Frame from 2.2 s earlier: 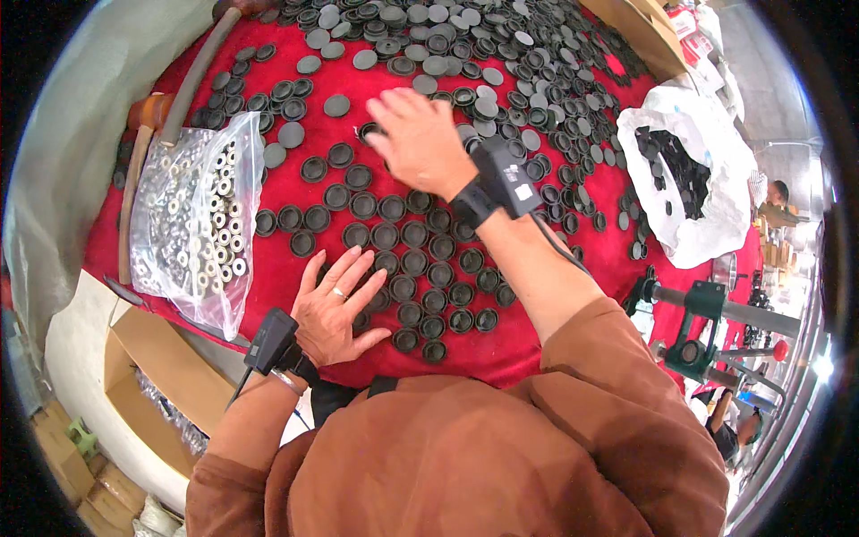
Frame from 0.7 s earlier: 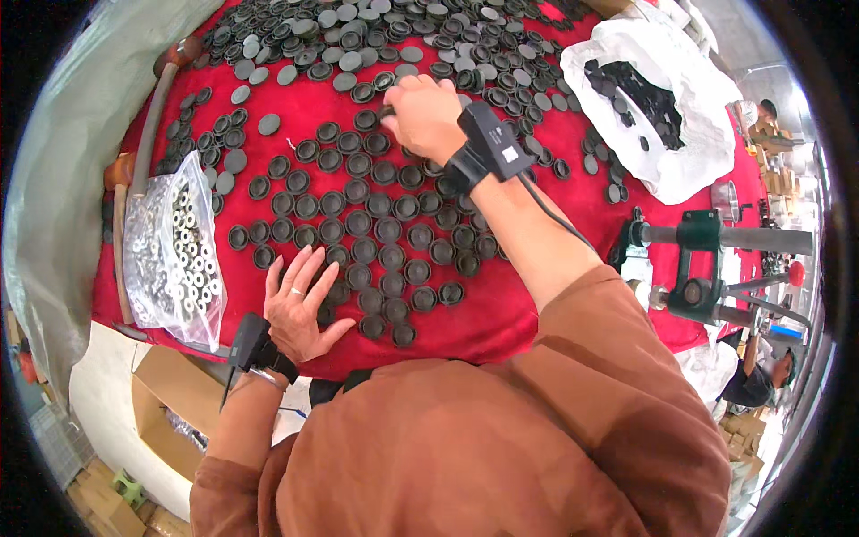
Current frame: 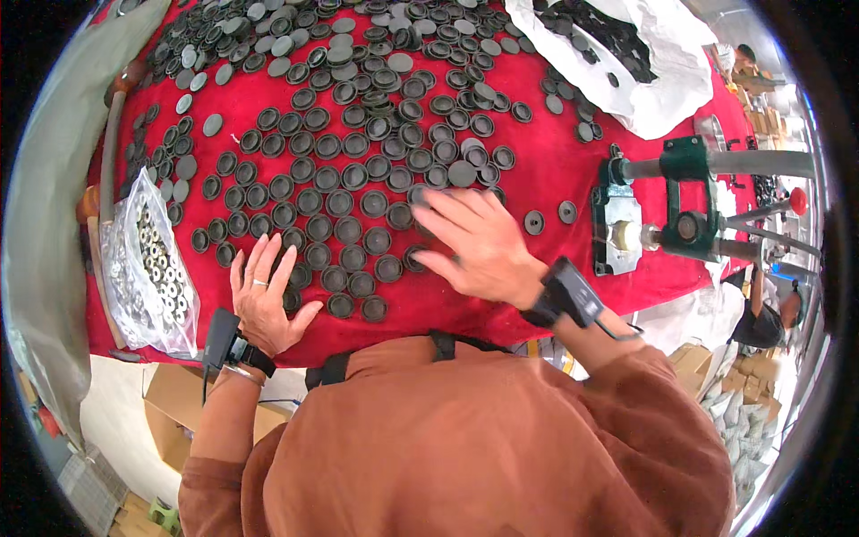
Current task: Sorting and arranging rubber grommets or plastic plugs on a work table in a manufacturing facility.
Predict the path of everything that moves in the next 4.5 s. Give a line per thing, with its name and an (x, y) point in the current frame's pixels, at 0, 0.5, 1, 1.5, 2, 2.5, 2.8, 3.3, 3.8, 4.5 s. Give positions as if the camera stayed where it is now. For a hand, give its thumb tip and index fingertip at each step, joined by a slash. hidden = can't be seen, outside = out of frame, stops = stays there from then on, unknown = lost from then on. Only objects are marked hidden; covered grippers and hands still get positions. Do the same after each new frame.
right hand: (418, 262)/(419, 212) (364, 235)/(362, 174) (392, 170)/(399, 112) (388, 151)/(403, 100) (398, 123)/(398, 118) (371, 125)/(372, 97) (363, 114)/(361, 82) (421, 108)/(420, 93) (410, 152)/(407, 120) (428, 211)/(431, 166)

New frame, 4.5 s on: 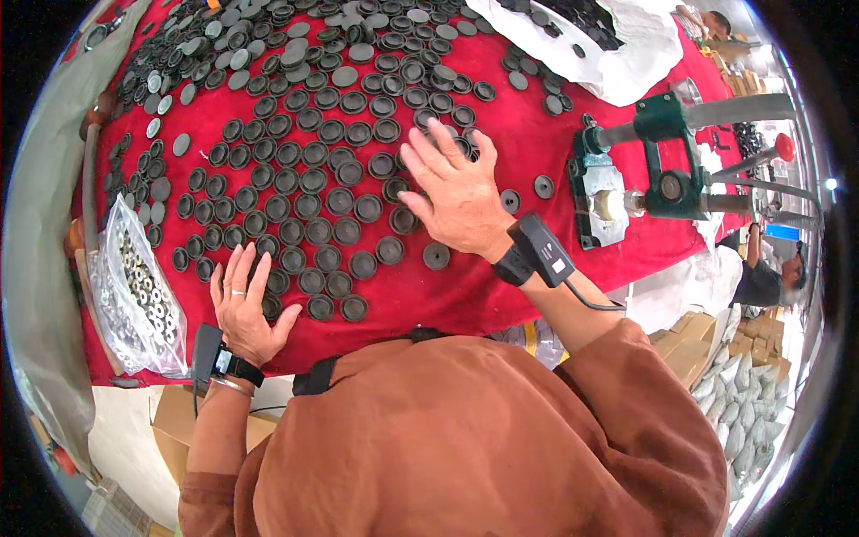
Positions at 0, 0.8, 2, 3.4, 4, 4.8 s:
round black cap: hidden hidden (468, 130) (468, 130) (493, 147) hidden
right hand: (398, 203)/(396, 157) (402, 180)/(414, 137) (432, 259)/(433, 217) (453, 172)/(476, 133) (487, 150)/(496, 143) (421, 161)/(428, 136)

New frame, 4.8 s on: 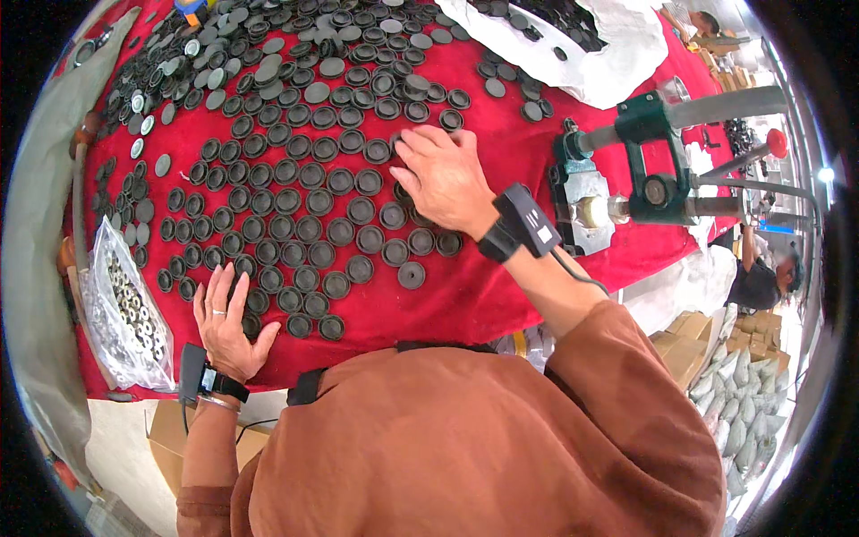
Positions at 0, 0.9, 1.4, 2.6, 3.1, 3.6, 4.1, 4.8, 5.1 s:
black cap with centre nub: hidden hidden hidden hidden (416, 105) (401, 113) (400, 112) hidden hidden
right hand: (394, 176)/(400, 149) (358, 128)/(361, 97) (375, 124)/(377, 97) (396, 109)/(396, 97) (419, 122)/(423, 107) (414, 105)/(422, 101) (405, 121)/(407, 104) (430, 107)/(418, 86) (418, 149)/(402, 134)

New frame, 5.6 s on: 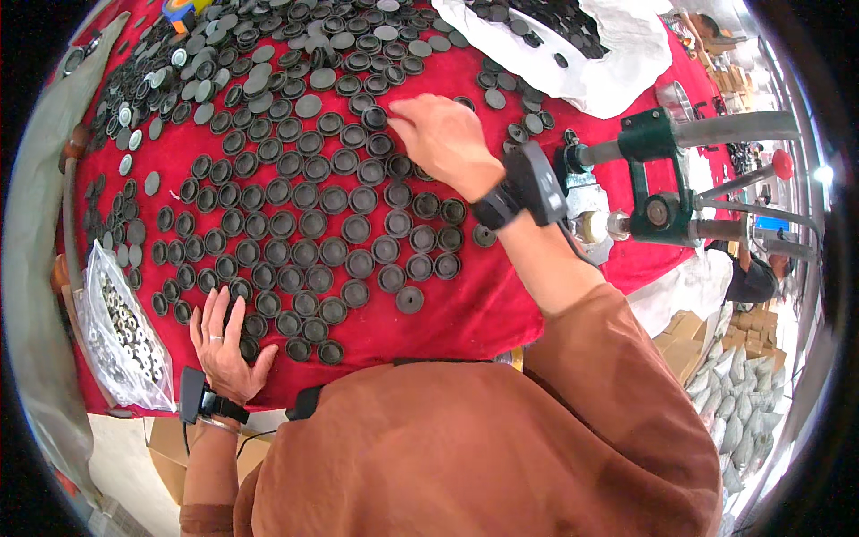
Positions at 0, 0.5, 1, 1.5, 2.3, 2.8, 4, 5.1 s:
left hand: (272, 345)/(237, 296) (273, 345)/(240, 295) (274, 346)/(239, 297) (275, 345)/(241, 295) (275, 347)/(241, 297) (278, 346)/(241, 295) (277, 347)/(243, 297) (309, 346)/(272, 298)
right hand: (394, 124)/(399, 116) (379, 107)/(385, 92) (375, 135)/(389, 100) (429, 107)/(443, 83) (346, 103)/(358, 69) (424, 93)/(426, 81) (403, 72)/(402, 57) (349, 357)/(341, 338)

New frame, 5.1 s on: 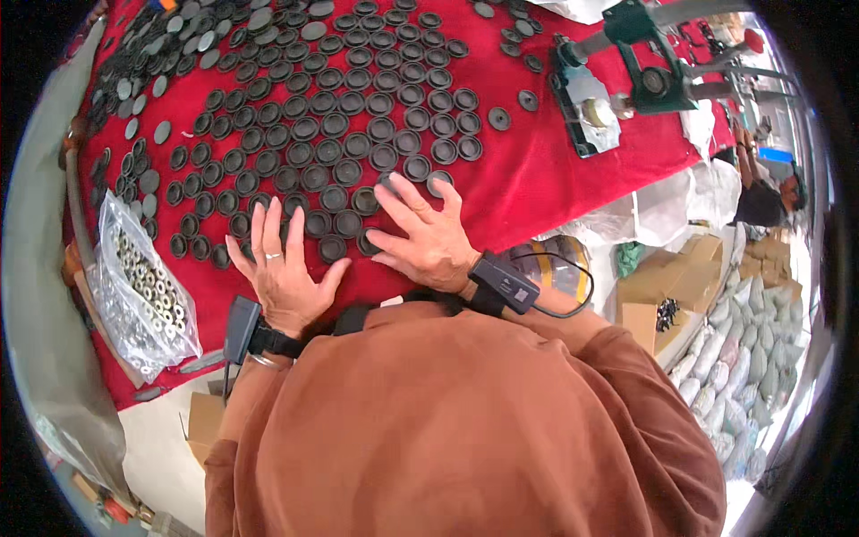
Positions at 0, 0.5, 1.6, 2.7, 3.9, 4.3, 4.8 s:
round black cap: hidden hidden hidden hidden (356, 4) outside hidden
left hand: (340, 261)/(298, 207) (376, 245)/(351, 188) (341, 274)/(287, 237) (247, 284)/(206, 262) stops
right hand: (384, 265)/(374, 240) (452, 206)/(462, 185) (447, 93)/(447, 66) (348, 6)/(360, 3) (351, 0)/(354, 1) outside (335, 22)/(350, 8)

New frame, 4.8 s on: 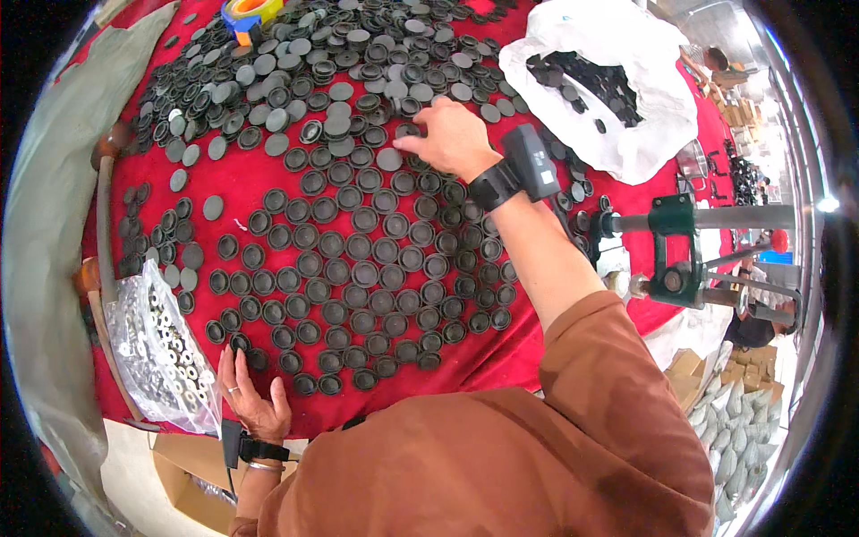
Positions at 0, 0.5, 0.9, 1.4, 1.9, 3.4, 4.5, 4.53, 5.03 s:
round black cap: hidden hidden (373, 104) (428, 121) hidden hidden hidden hidden hidden
round black cap: (389, 160) (389, 160) (389, 160) (389, 160) (389, 160) (352, 143) hidden hidden hidden
round black cap: (311, 132) (311, 132) (311, 132) (311, 132) (311, 132) (311, 132) (313, 132) (316, 130) (302, 159)
left hand: (276, 377)/(238, 349) (280, 377)/(240, 350) (282, 378)/(241, 351) (277, 377)/(239, 350) (281, 377)/(241, 350) outside (333, 255)/(327, 237) (320, 245)/(312, 225) (246, 194)/(238, 178)
right hand: (405, 140)/(421, 125) (395, 126)/(404, 103) (367, 121)/(375, 104) (424, 112)/(427, 112) (384, 129)/(401, 119) (352, 153)/(356, 131) (324, 134)/(328, 116) (315, 135)/(319, 116) (311, 118)/(310, 116)

